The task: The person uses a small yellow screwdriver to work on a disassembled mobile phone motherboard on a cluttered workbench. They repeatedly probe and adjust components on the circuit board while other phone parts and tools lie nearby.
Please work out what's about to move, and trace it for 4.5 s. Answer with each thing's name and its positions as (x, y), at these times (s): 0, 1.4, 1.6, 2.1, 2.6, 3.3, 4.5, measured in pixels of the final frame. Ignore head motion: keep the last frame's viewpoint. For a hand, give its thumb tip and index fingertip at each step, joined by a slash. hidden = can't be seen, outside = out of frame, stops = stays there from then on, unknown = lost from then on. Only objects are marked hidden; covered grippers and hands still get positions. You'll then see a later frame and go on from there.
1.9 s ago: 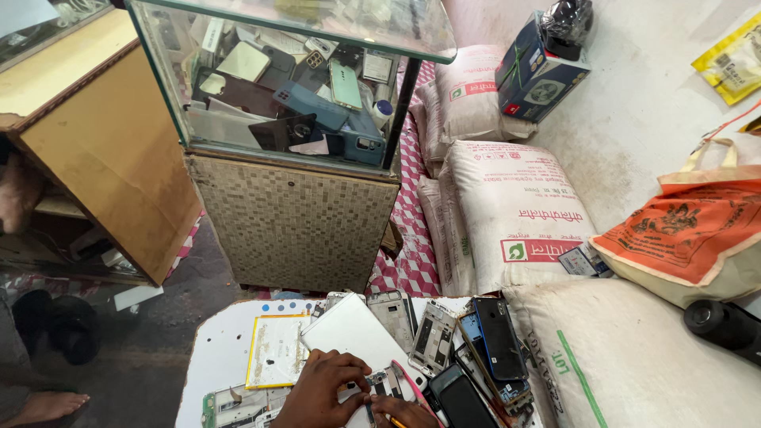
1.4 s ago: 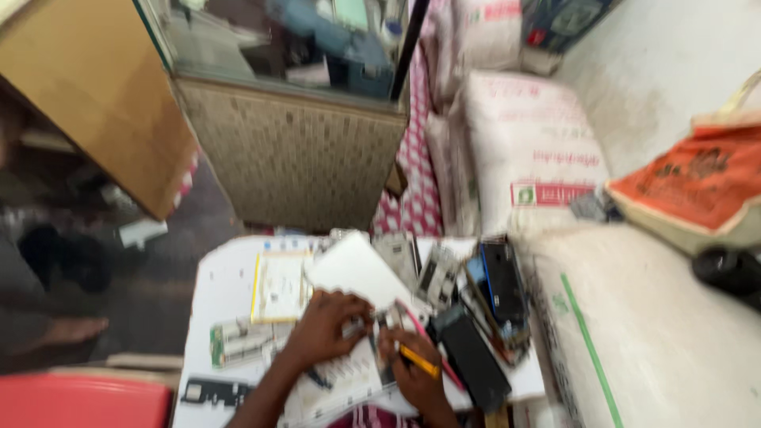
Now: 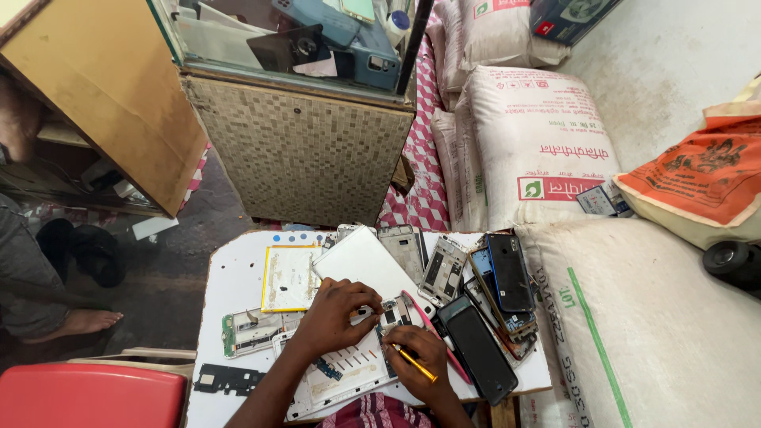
small yellow screwdriver: (413, 361) (415, 366) (415, 365) (413, 363) (411, 360) (404, 355) (395, 353)

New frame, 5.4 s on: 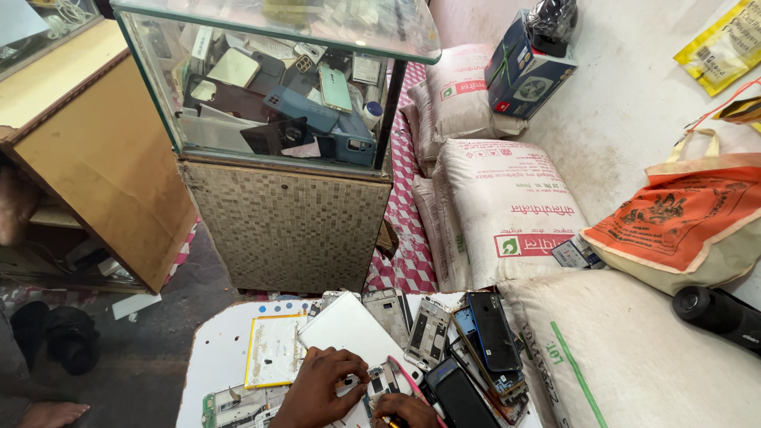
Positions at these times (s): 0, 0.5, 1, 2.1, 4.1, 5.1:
left hand: (363, 389)/(363, 382) (364, 389)/(361, 383) (365, 389)/(364, 382) (363, 389)/(363, 378) (365, 390)/(373, 365) (363, 392)/(368, 371)

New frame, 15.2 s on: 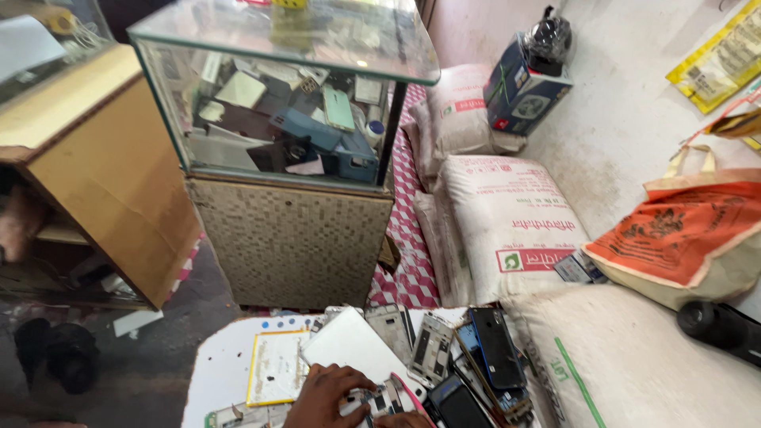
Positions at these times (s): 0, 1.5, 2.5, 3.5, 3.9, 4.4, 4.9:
left hand: (366, 409)/(372, 390) (364, 396)/(367, 385) stops

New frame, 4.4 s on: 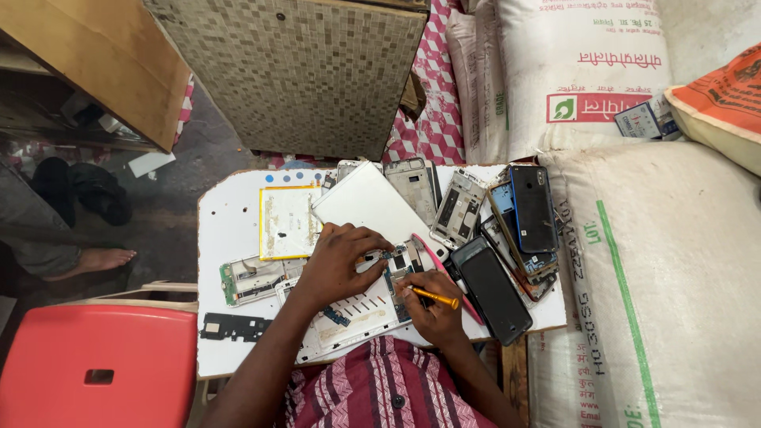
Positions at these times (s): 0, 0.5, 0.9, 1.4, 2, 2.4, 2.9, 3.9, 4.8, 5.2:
small yellow screwdriver: (433, 296) (428, 293) (420, 295) (419, 292) (421, 294) (419, 300) (420, 292) (422, 288) (416, 294) (417, 293)
left hand: (385, 267)/(389, 254) (383, 264)/(389, 255) (377, 258)/(389, 251) (375, 255)/(386, 250) (379, 257)/(386, 250) (380, 257)/(387, 250) (380, 257)/(387, 252) (380, 255)/(389, 232) (380, 255)/(389, 236) (380, 256)/(389, 240)
right hand: (408, 288)/(406, 281) (407, 285)/(404, 273) (404, 283)/(407, 269) (404, 282)/(407, 269) (403, 285)/(406, 274) (403, 286)/(406, 275) (405, 282)/(408, 270) (407, 278)/(411, 265) (401, 283)/(403, 271) (400, 283)/(403, 271)

